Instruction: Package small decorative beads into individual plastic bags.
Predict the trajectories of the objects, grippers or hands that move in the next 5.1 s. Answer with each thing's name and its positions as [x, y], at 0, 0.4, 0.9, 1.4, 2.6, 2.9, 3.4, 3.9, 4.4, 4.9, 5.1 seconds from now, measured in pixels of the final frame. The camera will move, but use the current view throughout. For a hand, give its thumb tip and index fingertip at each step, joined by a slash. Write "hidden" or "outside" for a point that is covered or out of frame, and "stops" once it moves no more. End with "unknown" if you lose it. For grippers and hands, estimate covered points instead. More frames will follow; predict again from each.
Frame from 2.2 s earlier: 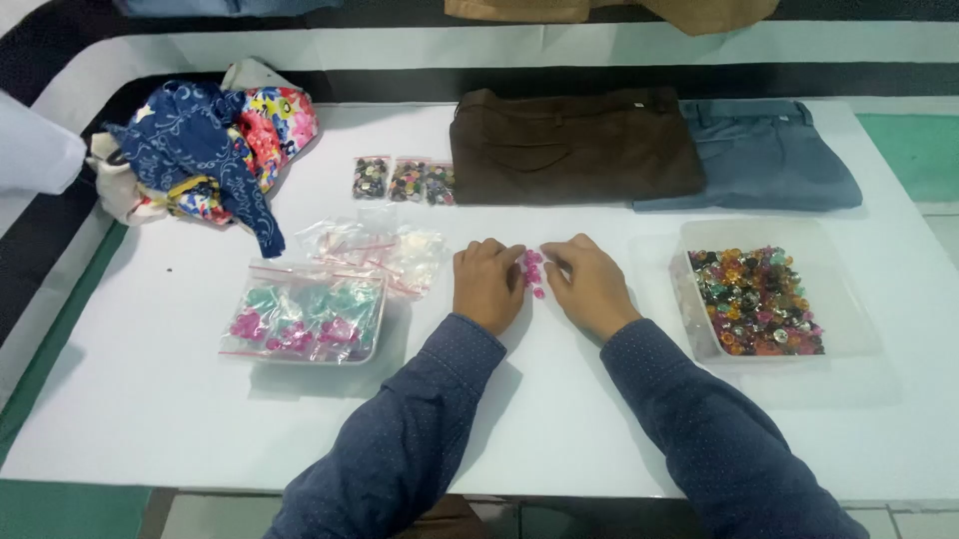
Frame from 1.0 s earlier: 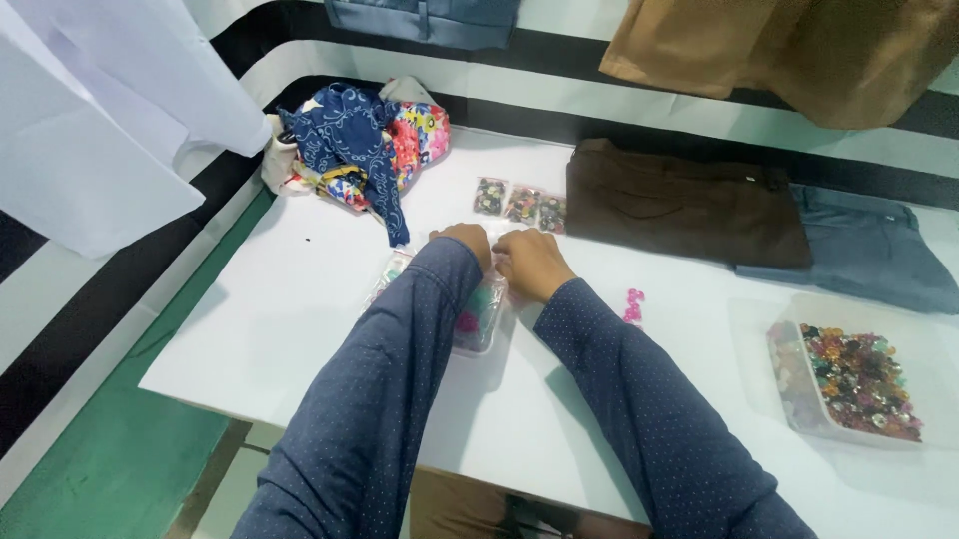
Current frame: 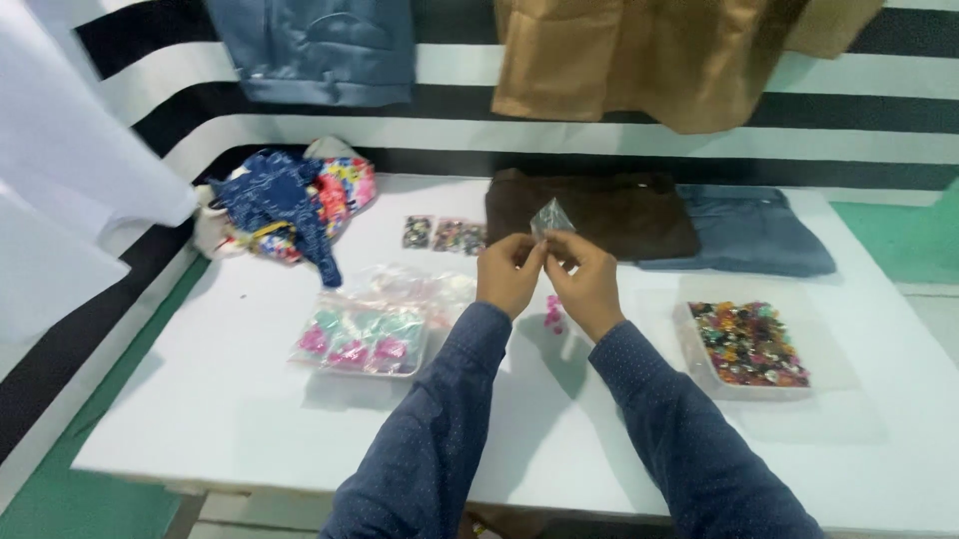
small clear zip bag: [551, 222] [566, 236] [537, 254] [546, 250] [538, 264] [537, 264] [536, 263] [535, 267] stops
left hand: [543, 245]/[540, 244] [542, 255]/[548, 254] [541, 269]/[541, 279] [554, 279]/[542, 234] [540, 281]/[537, 247] [541, 282]/[537, 247] [536, 285]/[539, 247] [540, 281]/[533, 246] stops
right hand: [542, 253]/[539, 233] [555, 259]/[556, 245] [555, 256]/[554, 249] [556, 258]/[554, 251] [545, 265]/[543, 267] [546, 265]/[542, 271] [548, 281]/[538, 257] [566, 270]/[555, 262] [545, 327]/[551, 318] [543, 323]/[536, 316] [542, 325]/[540, 320]

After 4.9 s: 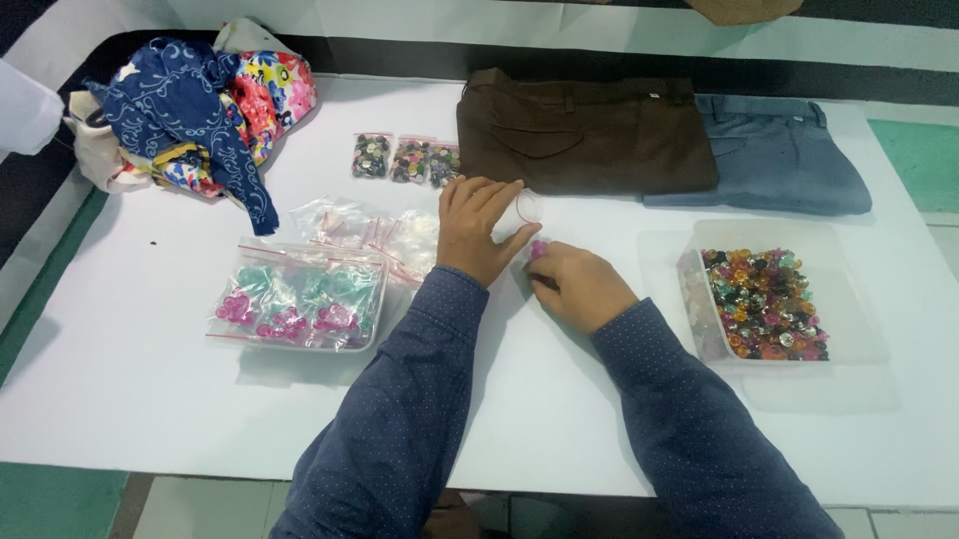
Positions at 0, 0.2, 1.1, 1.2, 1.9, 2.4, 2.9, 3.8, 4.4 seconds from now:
small clear zip bag: [517, 213] [520, 212] [508, 206] [511, 210] [514, 211] [532, 221] [503, 202] [528, 218] [496, 189]
bunch of pink beads: [538, 252] [538, 250] [539, 253] [537, 251] [536, 251] [537, 249] [538, 247] [512, 236] [484, 204]
left hand: [534, 225]/[521, 184] [535, 225]/[524, 184] [533, 213]/[506, 172] [540, 215]/[513, 174] [537, 221]/[514, 181] [554, 234]/[538, 190] [528, 208]/[502, 170] [549, 227]/[531, 187] [520, 198]/[492, 163]
right hand: [534, 283]/[526, 273] [533, 284]/[530, 277] [546, 252]/[554, 241] [539, 260]/[557, 248] [543, 273]/[540, 269] [572, 206]/[573, 204] [558, 239]/[559, 216] [579, 211]/[578, 201] [573, 218]/[570, 209]

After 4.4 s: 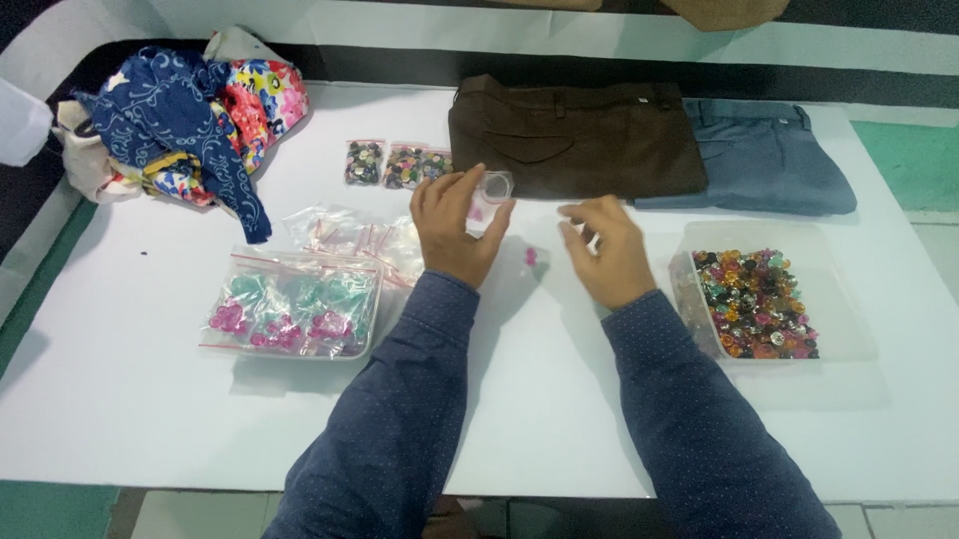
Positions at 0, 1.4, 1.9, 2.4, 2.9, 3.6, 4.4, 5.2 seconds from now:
small clear zip bag: [489, 196] [526, 220] [543, 234] [524, 251] [523, 262] [533, 241] [545, 255] [501, 258]
bunch of pink beads: [477, 211] [524, 233] [550, 252] [533, 271] [520, 288] [527, 249] hidden [519, 264]
left hand: [512, 205]/[484, 171] [544, 222]/[520, 190] [535, 227]/[533, 195] [503, 237]/[522, 207] [520, 244]/[528, 208] [521, 244]/[517, 211] [535, 258]/[538, 255] [479, 280]/[453, 236]
right hand: [565, 224]/[562, 214] [575, 204]/[571, 196] [557, 230]/[542, 212] [528, 260]/[519, 232] [538, 255]/[528, 228] [556, 238]/[559, 218] [581, 238]/[560, 204] [508, 275]/[504, 266]

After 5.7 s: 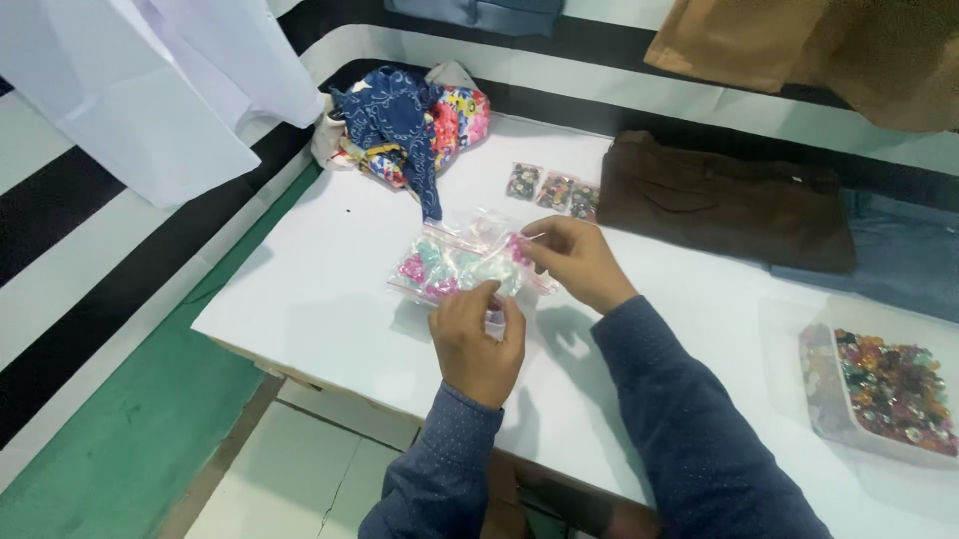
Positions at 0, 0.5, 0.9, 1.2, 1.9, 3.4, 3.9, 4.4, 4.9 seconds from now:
small clear zip bag: [512, 246] [495, 254] [499, 260] [506, 264] stops
bunch of pink beads: [518, 249] [499, 259] [499, 263] stops
left hand: [505, 303]/[503, 286] [502, 303]/[486, 275] [517, 326]/[489, 283] [614, 383]/[591, 338] [749, 420]/[767, 385] [893, 352]/[914, 351] [921, 404]/[888, 373] [932, 421]/[908, 391] [853, 363]/[876, 353]
right hand: [521, 248]/[520, 231] [498, 251]/[498, 234] [513, 260]/[509, 230] [597, 289]/[607, 262] [776, 426]/[763, 399] outside/[954, 428] [948, 403]/[899, 380] outside/[912, 383] [886, 415]/[873, 404]

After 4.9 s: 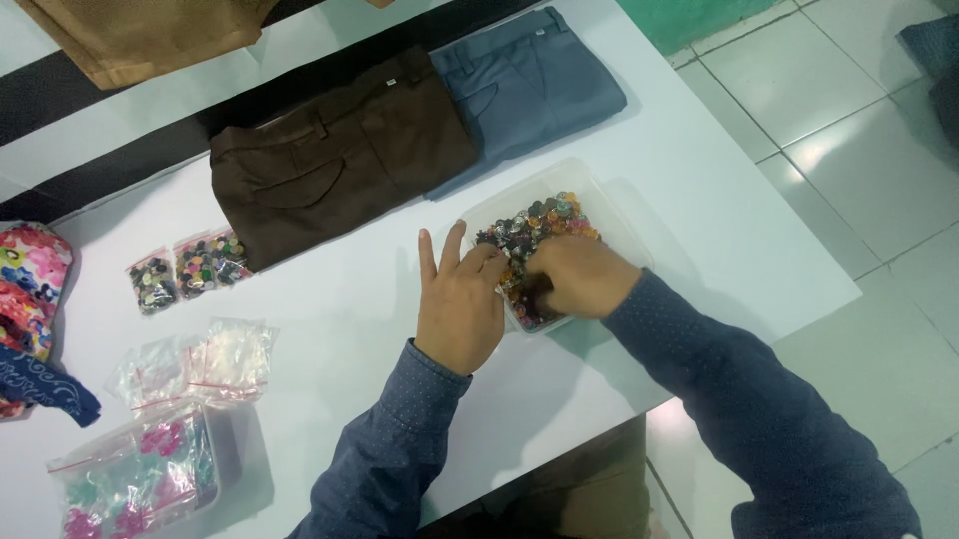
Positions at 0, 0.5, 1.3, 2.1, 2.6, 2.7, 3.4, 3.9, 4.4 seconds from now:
left hand: [487, 290]/[501, 261] [495, 287]/[512, 266] [504, 291]/[516, 265] [539, 241]/[546, 229] [494, 249]/[510, 230] [494, 247]/[510, 229] [487, 242]/[493, 227] [483, 239]/[491, 219] [484, 238]/[496, 219]
right hand: [542, 298]/[536, 288] [569, 277]/[565, 268] [572, 263]/[570, 260] [547, 227]/[529, 207] [552, 247]/[537, 230] [560, 239]/[561, 228] [559, 236]/[566, 233] [518, 246]/[502, 242] [528, 234]/[514, 223]

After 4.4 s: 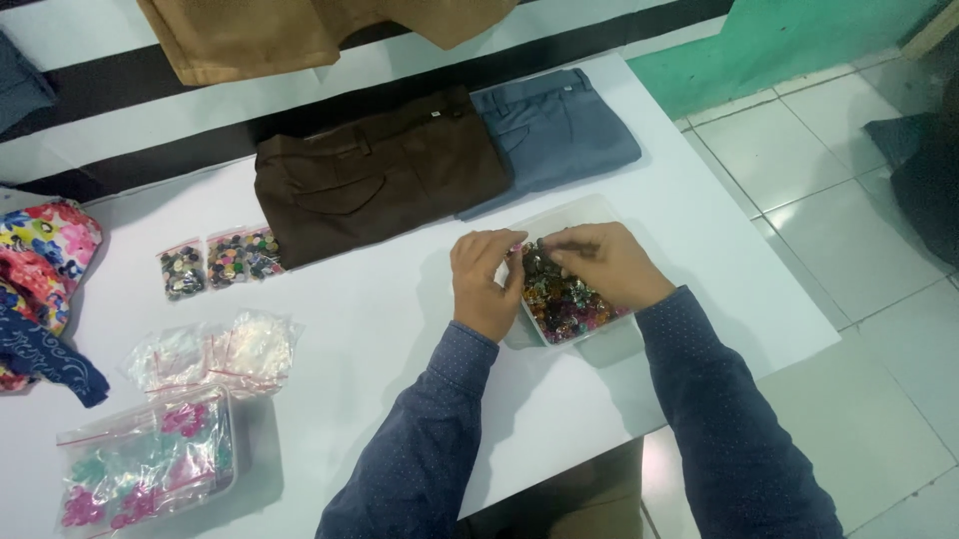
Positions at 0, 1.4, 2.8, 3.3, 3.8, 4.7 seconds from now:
pink bead: [517, 246] [364, 304] [375, 301] stops
pink bead: hidden [361, 299] [387, 295] stops
left hand: [514, 254]/[528, 237] [358, 314]/[354, 289] [496, 314]/[517, 298] [558, 307]/[548, 295] [545, 323]/[540, 316] [520, 299]/[534, 287]
right hand: [554, 253]/[541, 243] [364, 303]/[359, 301] [578, 301]/[563, 294] [603, 265]/[571, 256] [582, 294]/[563, 289] [566, 301]/[563, 294]

